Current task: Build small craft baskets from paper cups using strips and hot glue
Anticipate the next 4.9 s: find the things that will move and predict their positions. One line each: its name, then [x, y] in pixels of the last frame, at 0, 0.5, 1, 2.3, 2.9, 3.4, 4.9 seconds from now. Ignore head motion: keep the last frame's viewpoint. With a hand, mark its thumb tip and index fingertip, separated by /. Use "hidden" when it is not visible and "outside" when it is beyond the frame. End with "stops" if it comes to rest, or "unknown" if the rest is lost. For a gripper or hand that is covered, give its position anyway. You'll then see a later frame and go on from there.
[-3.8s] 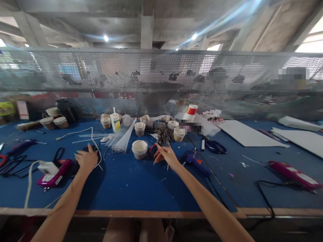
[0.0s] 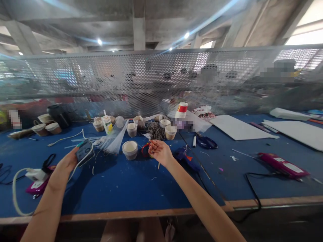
wrapped paper cup basket with handle: [130, 150] [130, 150] [130, 150] [141, 149] [141, 151] [141, 150] [140, 155]
right hand: [171, 140]/[168, 138] [172, 141]/[169, 140] [171, 141]/[167, 142] [156, 157]/[158, 139] [155, 162]/[156, 144] [157, 161]/[157, 143] [164, 148]/[167, 154]

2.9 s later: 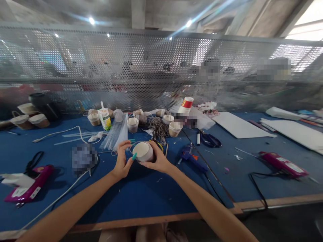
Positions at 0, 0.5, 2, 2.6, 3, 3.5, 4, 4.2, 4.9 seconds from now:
wrapped paper cup basket with handle: [144, 152] [144, 150] [143, 157] [143, 156] [133, 146] [137, 150] [134, 148] [135, 149] [139, 155]
left hand: [148, 155]/[148, 146] [147, 152]/[149, 149] [158, 164]/[154, 146] [157, 163]/[154, 147] [151, 152]/[144, 139] [158, 157]/[150, 139] [149, 147]/[152, 142] [143, 142]/[154, 141] [160, 167]/[152, 142]
right hand: [158, 162]/[159, 143] [161, 161]/[160, 141] [169, 148]/[172, 153] [168, 146]/[169, 152] [167, 150]/[161, 142] [155, 163]/[155, 140] unknown

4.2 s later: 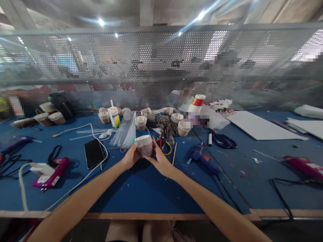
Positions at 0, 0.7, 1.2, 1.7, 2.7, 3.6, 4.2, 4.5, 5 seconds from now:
wrapped paper cup basket with handle: [144, 147] [148, 153] [153, 145] [154, 145] [151, 147] [150, 150] stops
left hand: [151, 140]/[162, 140] [168, 165]/[160, 141] [153, 145]/[155, 138] [156, 147]/[162, 148] [159, 155]/[166, 150] [162, 157]/[167, 152] [159, 158]/[167, 152] [159, 158]/[167, 156] [158, 155]/[164, 157]
right hand: [163, 156]/[169, 136] [163, 165]/[169, 138] [172, 150]/[174, 134] [172, 149]/[173, 134] [168, 151]/[171, 135] [167, 153]/[169, 137] stops

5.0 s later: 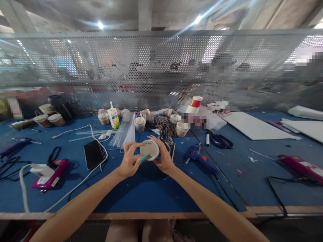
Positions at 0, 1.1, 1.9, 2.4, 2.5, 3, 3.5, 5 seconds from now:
wrapped paper cup basket with handle: [149, 150] [152, 146] [154, 144] [147, 153] [146, 154] [141, 142] [148, 149] [149, 147]
left hand: [157, 155]/[163, 157] [153, 156]/[150, 144] [159, 151]/[157, 150] [165, 164]/[158, 139] [166, 164]/[161, 143] [157, 146]/[155, 141] [159, 150]/[169, 153] [158, 147]/[161, 157]
right hand: [166, 154]/[168, 137] [163, 155]/[169, 139] [167, 149]/[172, 137] [162, 164]/[164, 139] [161, 166]/[162, 141] [172, 143]/[171, 139] [169, 147]/[168, 152] [169, 146]/[165, 144]

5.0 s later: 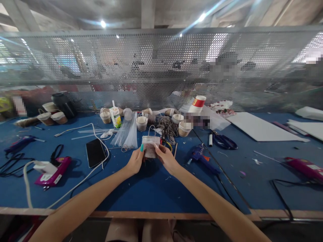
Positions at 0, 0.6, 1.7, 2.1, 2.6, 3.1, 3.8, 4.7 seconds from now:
wrapped paper cup basket with handle: [150, 147] [151, 147] [150, 147] [154, 143] [143, 143] [144, 144] [145, 144] [144, 142]
left hand: [159, 147]/[163, 156] [167, 157]/[162, 157] [163, 154]/[160, 160] [167, 164]/[166, 166] [167, 152]/[163, 140] [154, 140]/[164, 142] [158, 143]/[165, 143] [162, 148]/[158, 138]
right hand: [171, 145]/[167, 143] [170, 150]/[169, 145] [171, 145]/[169, 145] [174, 143]/[172, 141] [166, 153]/[167, 135] [165, 160]/[171, 138] [168, 152]/[169, 137] [179, 148]/[174, 137]

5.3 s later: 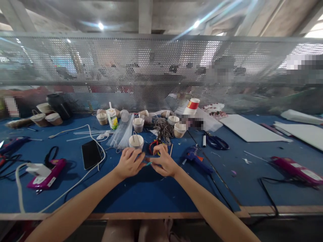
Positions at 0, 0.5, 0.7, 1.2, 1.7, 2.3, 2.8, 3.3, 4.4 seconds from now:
left hand: [159, 162]/[161, 154] [158, 166]/[159, 170] [158, 164]/[160, 163] [160, 156]/[159, 154] [160, 159]/[161, 148] [157, 158]/[161, 148] [155, 157]/[159, 152] [154, 157]/[158, 150] [152, 153]/[159, 149]
right hand: [169, 162]/[163, 160] [167, 163]/[161, 164] [170, 157]/[164, 159] [168, 154]/[162, 156] [169, 156]/[161, 150] [168, 157]/[160, 152] [166, 158]/[157, 152] [166, 160]/[157, 155] [165, 157]/[156, 153]

